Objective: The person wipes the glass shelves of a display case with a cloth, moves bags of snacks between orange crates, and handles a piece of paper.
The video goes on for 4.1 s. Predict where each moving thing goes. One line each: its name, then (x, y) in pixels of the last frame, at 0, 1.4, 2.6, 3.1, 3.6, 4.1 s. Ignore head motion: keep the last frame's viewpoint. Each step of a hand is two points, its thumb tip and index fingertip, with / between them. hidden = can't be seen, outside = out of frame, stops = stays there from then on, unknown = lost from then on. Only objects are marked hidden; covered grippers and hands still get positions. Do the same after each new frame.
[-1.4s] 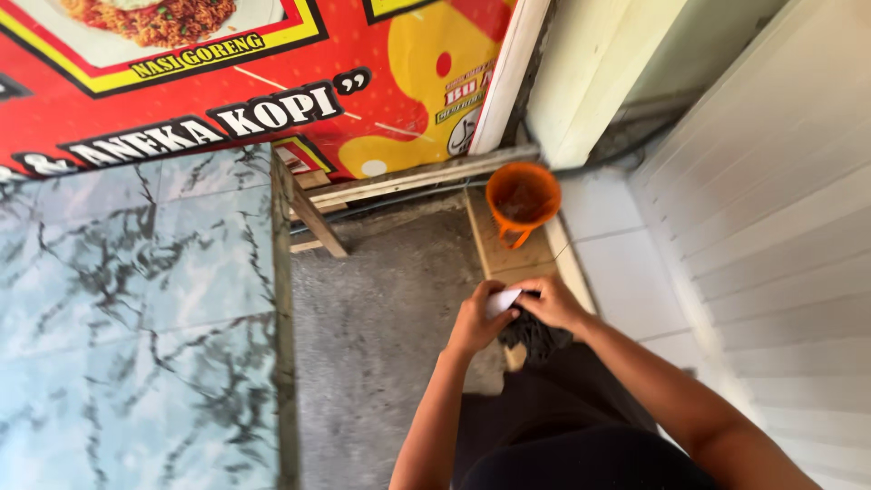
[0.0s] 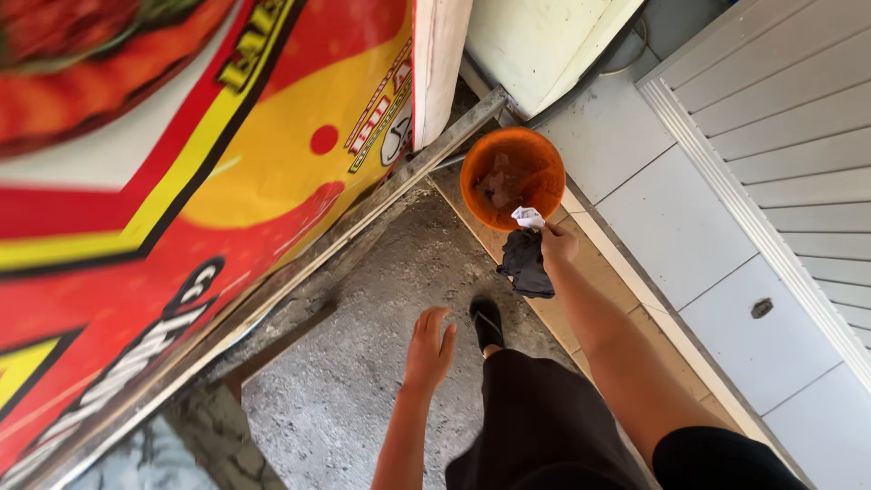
dark cloth: (527, 263) (666, 414) outside outside outside outside
left hand: (452, 327)/(445, 310) (661, 397)/(643, 383) outside outside outside outside
right hand: (543, 225)/(546, 221) (719, 465)/(709, 450) outside outside outside outside

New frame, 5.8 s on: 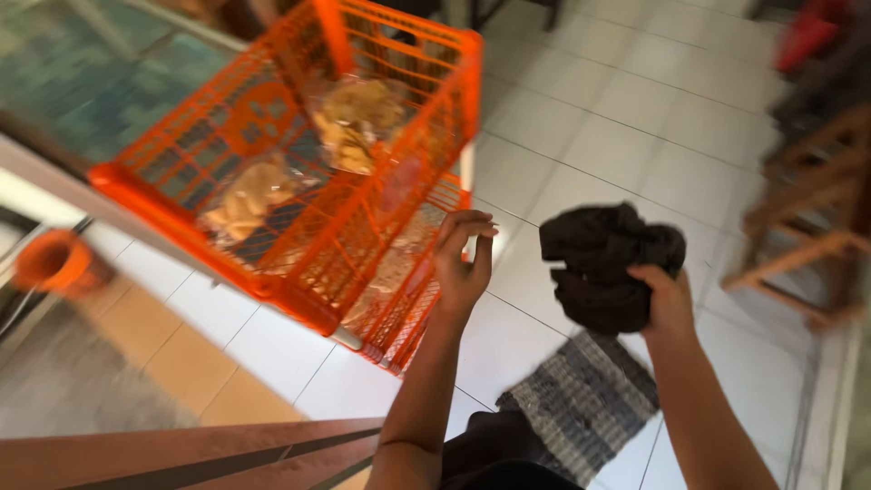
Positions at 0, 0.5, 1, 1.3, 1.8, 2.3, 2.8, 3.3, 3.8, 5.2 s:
dark cloth: (608, 264) (409, 135) (443, 83) (386, 145) (431, 38) outside outside outside outside outside
clear bag of pale tan chips: (252, 195) (252, 195) (252, 195) (252, 195) (252, 195) (257, 161) (247, 171) (241, 145) (249, 123) (251, 4)
clear bag of yellow crackers: hidden hidden hidden hidden (383, 142) (383, 142) (383, 142) (383, 142) (383, 142) (301, 125)
left hand: (484, 230)/(489, 230) (387, 168)/(375, 164) (365, 158)/(366, 172) (360, 160)/(359, 172) (346, 145)/(349, 164) (258, 138)/(243, 115) (242, 166)/(220, 141) (237, 159)/(224, 131) (229, 148)/(227, 129) (281, 140)/(265, 127)
right hand: (635, 269)/(637, 240) (411, 173)/(397, 142) (435, 96)/(425, 78) (395, 161)/(375, 143) (433, 44)/(401, 32) outside outside (334, 3)/outside (335, 0)/outside outside

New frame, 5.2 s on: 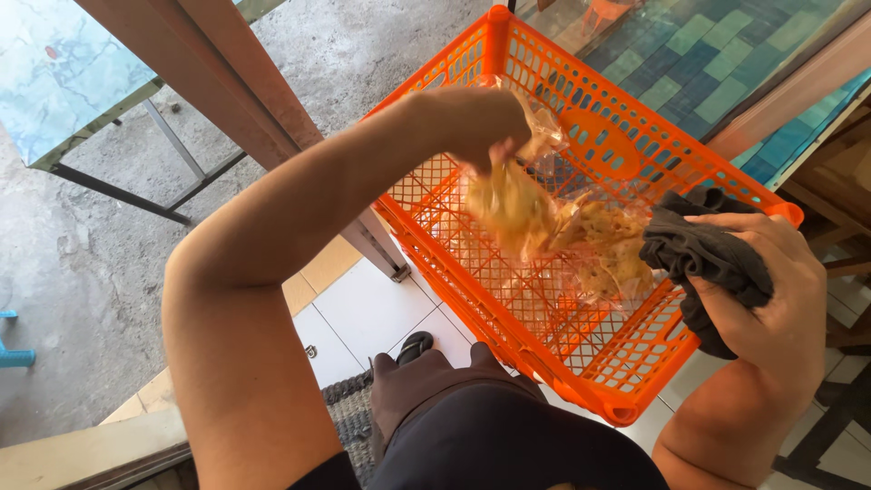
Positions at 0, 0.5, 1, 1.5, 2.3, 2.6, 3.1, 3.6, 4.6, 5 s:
dark cloth: (708, 264) (695, 263) (684, 258) (691, 266) (698, 261) (706, 265) (708, 263) (705, 266) (718, 259) (723, 260)
clear bag of yellow crackers: (509, 204) (494, 161) (496, 157) (502, 158) (498, 144) hidden hidden hidden hidden hidden
clear bag of yellow crackers: (588, 225) (588, 225) (588, 225) (588, 225) (559, 234) (578, 182) (513, 168) (507, 170) (510, 151) (510, 151)
clear bag of yellow crackers: (614, 272) (614, 272) (614, 272) (614, 272) (614, 272) (614, 272) (614, 272) (614, 272) (591, 215) (484, 193)
left hand: (483, 178)/(502, 160) (453, 173)/(496, 128) (465, 135)/(484, 119) (469, 131)/(493, 95) (583, 247)/(589, 206) (528, 180)/(554, 148) (482, 164)/(491, 154) (468, 172)/(503, 131) (587, 231)/(620, 186) (447, 196)/(477, 182)
right hand: (692, 269)/(702, 251) (687, 273)/(695, 255) (671, 274)/(676, 246) (681, 282)/(683, 246) (688, 271)/(692, 239) (695, 276)/(703, 249) (700, 274)/(706, 254) (697, 276)/(704, 249) (705, 265)/(715, 237) (714, 264)/(726, 240)

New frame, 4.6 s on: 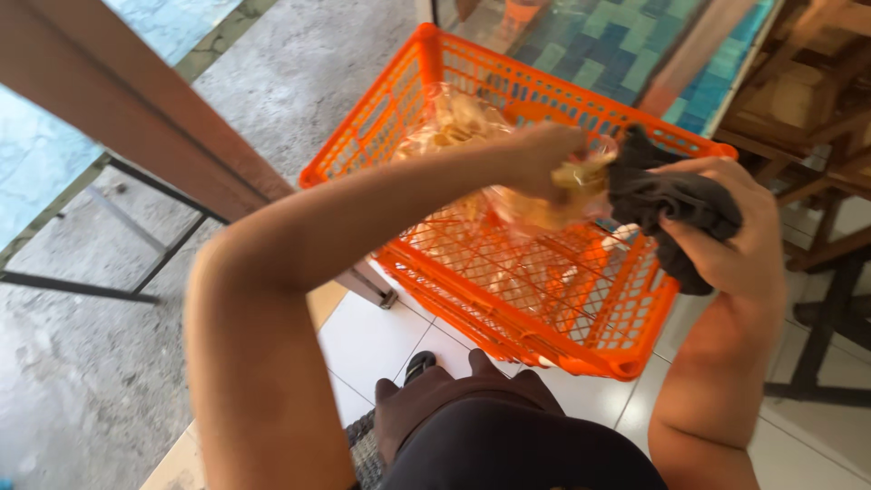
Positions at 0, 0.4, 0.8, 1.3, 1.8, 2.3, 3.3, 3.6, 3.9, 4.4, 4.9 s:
dark cloth: (674, 207) (679, 207) (680, 209) (680, 209) (680, 210) (684, 211) (708, 435) (614, 436) (501, 413) (381, 373) (344, 347)
clear bag of yellow crackers: (555, 195) (451, 197) (460, 187) (463, 187) (429, 191) stops
left hand: (555, 211)/(574, 163) (418, 207)/(444, 188) (430, 176)/(435, 175) (428, 179)/(451, 169) (489, 239)/(541, 205) (467, 215)/(494, 197) (436, 303)/(455, 278) (387, 308)/(375, 270) (430, 435)/(410, 360) (382, 372)/(373, 337) (343, 345)/(339, 317)
right hand: (664, 215)/(666, 188) (672, 213)/(677, 189) (670, 215)/(680, 186) (670, 218)/(675, 190) (674, 220)/(679, 192) (678, 220)/(683, 190) (756, 453)/(812, 467) (659, 435)/(681, 424) (526, 390)/(529, 378) (489, 312)/(489, 308) (476, 299)/(489, 280)

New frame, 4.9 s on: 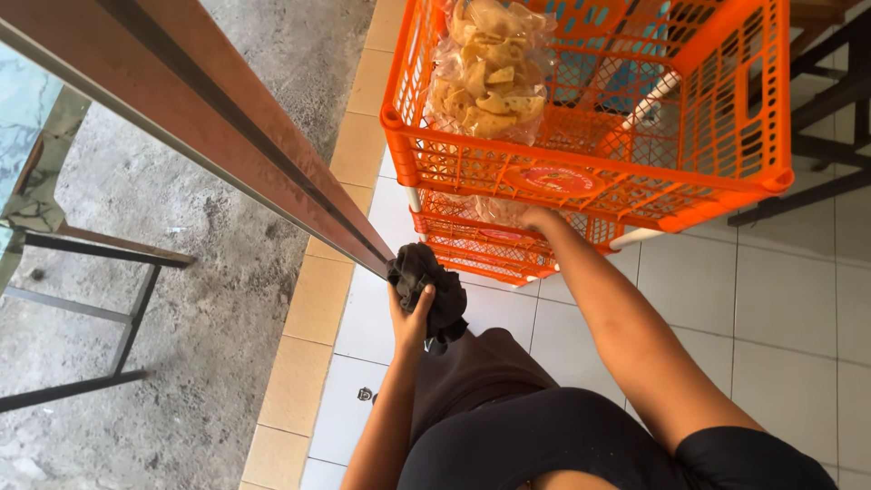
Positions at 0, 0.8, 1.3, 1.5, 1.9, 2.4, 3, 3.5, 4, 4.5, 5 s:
dark cloth: (429, 291) (424, 301) (435, 296) (421, 300) (435, 280) (443, 258) (462, 252) (467, 254) (468, 253) stops
clear bag of white curly crackers: hidden hidden hidden hidden (548, 224) (545, 320) (638, 8) (605, 28) (603, 28) (603, 36) (601, 28)
left hand: (431, 287)/(407, 267) (408, 292)/(367, 271) (419, 285)/(404, 263) (409, 296)/(395, 274) (429, 276)/(419, 250) (437, 252)/(437, 221) (449, 245)/(445, 213) (456, 249)/(445, 218) (460, 244)/(452, 213) stops
right hand: (510, 210)/(513, 190) (509, 218)/(510, 197) (525, 185)/(525, 163) (529, 178)/(532, 155) (554, 193)/(560, 174) (621, 332)/(610, 293) outside (656, 24)/(665, 1) (653, 29)/outside outside (666, 2)/(674, 4)

